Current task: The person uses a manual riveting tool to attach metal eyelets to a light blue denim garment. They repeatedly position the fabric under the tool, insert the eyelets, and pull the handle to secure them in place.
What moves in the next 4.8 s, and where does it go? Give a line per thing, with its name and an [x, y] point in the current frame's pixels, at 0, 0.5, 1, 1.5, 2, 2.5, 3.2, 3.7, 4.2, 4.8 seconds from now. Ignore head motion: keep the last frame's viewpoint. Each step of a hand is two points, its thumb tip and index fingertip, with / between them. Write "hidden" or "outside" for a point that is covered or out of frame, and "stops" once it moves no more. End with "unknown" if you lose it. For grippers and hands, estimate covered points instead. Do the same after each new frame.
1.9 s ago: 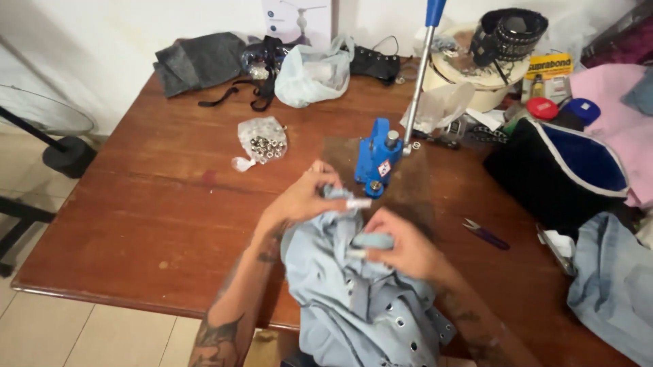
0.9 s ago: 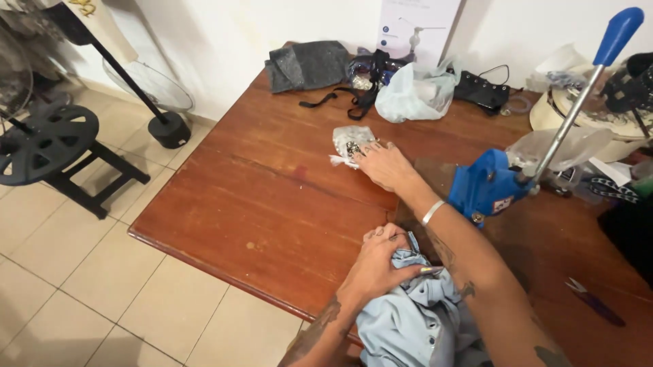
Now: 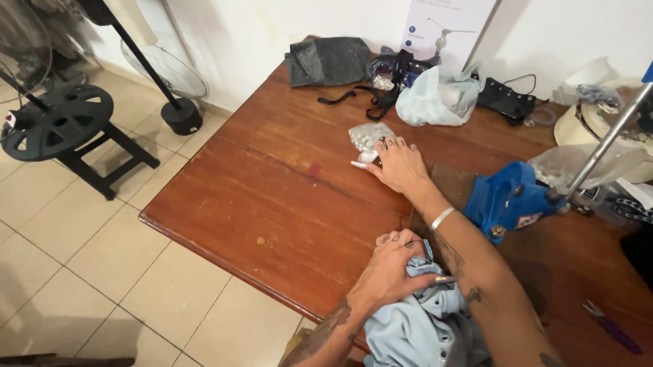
light blue denim garment with eyelets: [423, 321] [433, 325] [437, 332] [445, 343] [459, 347] [472, 349] [461, 351] [459, 314] [466, 299] [470, 301]
small metal eyelet: hidden [362, 209] [375, 208] [392, 205] [504, 231] [505, 231] [505, 231] [505, 231] hidden hidden
left hand: [440, 278]/[420, 263] [437, 278]/[419, 260] [439, 276]/[423, 259] [442, 281]/[427, 266] [441, 278]/[421, 264] [444, 266]/[427, 256] [470, 252]/[463, 251] [467, 265]/[456, 232] [473, 226]/[468, 202] [457, 188]/[453, 185]
right hand: [364, 163]/[380, 146] [363, 188]/[370, 178] [354, 222]/[365, 199] [392, 209]/[394, 199] [515, 246]/[517, 234] [517, 249]/[531, 230] [533, 311]/[517, 280] [542, 253]/[530, 258] [537, 213]/[541, 211] [532, 238]/[526, 218]

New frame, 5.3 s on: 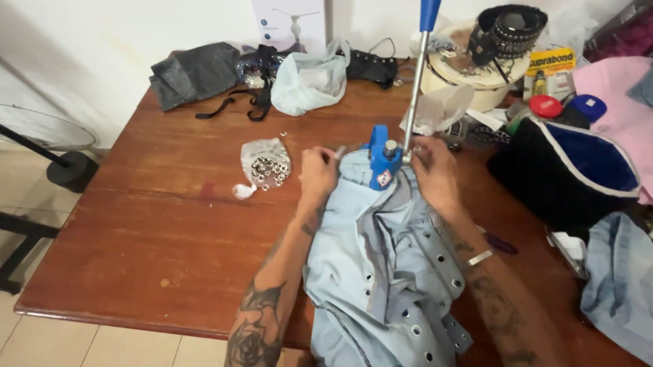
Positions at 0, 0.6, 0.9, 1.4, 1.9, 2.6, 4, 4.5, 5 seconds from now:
light blue denim garment with eyelets: [380, 260] [377, 266] [377, 265] [377, 261] [380, 269] [380, 265] [380, 267] [384, 270] [393, 258]
left hand: [337, 152]/[335, 156] [360, 185]/[355, 184] [350, 161]/[345, 163] [342, 152]/[338, 151] [352, 184]/[343, 178] [343, 166]/[335, 166] [378, 202]/[374, 188] [379, 202]/[374, 187] [383, 205]/[378, 190]
right hand: [410, 157]/[413, 141] [388, 200]/[398, 202] [420, 175]/[412, 182] [410, 181]/[414, 181] [398, 205]/[397, 215] [398, 186]/[397, 193] [398, 197]/[397, 195] [397, 195]/[398, 199] [423, 141]/[436, 151]

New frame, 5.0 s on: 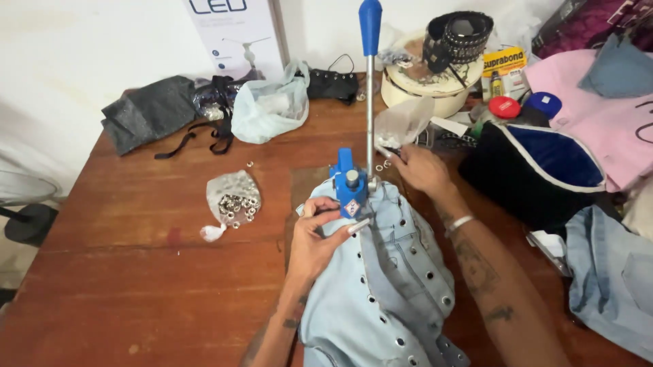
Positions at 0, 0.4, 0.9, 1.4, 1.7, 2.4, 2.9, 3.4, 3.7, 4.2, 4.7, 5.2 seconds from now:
light blue denim garment with eyelets: [372, 285] [373, 285] [364, 299] [361, 297] [365, 299] [362, 293] [360, 297] [367, 311] [368, 321] [382, 345] [382, 350] [387, 359]
blue riveting press with lever handle: [350, 186] [350, 186] [350, 186] [350, 186] [350, 186] [350, 186] [350, 186] [373, 186] [348, 181] [349, 187] stops
small metal washer ring: [388, 163] [392, 160] [356, 226] [344, 220] hidden hidden hidden hidden hidden hidden hidden hidden
left hand: [355, 230]/[348, 214] [355, 229]/[348, 215] [353, 231]/[345, 215] [352, 227]/[345, 211] [353, 229]/[346, 211] [345, 237]/[342, 212] [340, 62]/[334, 29] [410, 188]/[427, 178] [418, 286]/[426, 288] [413, 342]/[413, 327] [405, 358]/[406, 339] [406, 363]/[412, 346]
right hand: [390, 154]/[404, 162] [395, 153]/[397, 156] [366, 229]/[371, 225] [346, 224]/[348, 219] [350, 224]/[354, 215] [349, 220]/[352, 214] [350, 223]/[353, 213] [359, 219]/[376, 225] [358, 218]/[367, 225] [348, 217]/[353, 220] [353, 223]/[350, 215] [353, 218]/[358, 217]

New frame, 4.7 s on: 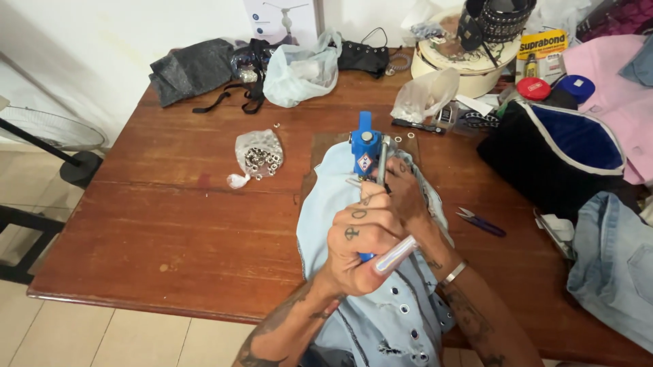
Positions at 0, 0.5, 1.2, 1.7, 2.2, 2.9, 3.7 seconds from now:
light blue denim garment with eyelets: [380, 301] [383, 310] [325, 241] [326, 241] [326, 242] [380, 302] [367, 262]
left hand: [391, 266]/[395, 262] [391, 271]/[401, 271] [385, 278]/[399, 276] [391, 273]/[398, 278] [389, 279]/[399, 280] [394, 253]/[386, 265] outside
right hand: [366, 185]/[365, 179] [368, 182]/[372, 182] [367, 184]/[364, 182] [368, 187]/[364, 184] [367, 184]/[363, 175] [365, 191]/[376, 201] [363, 185]/[370, 177]

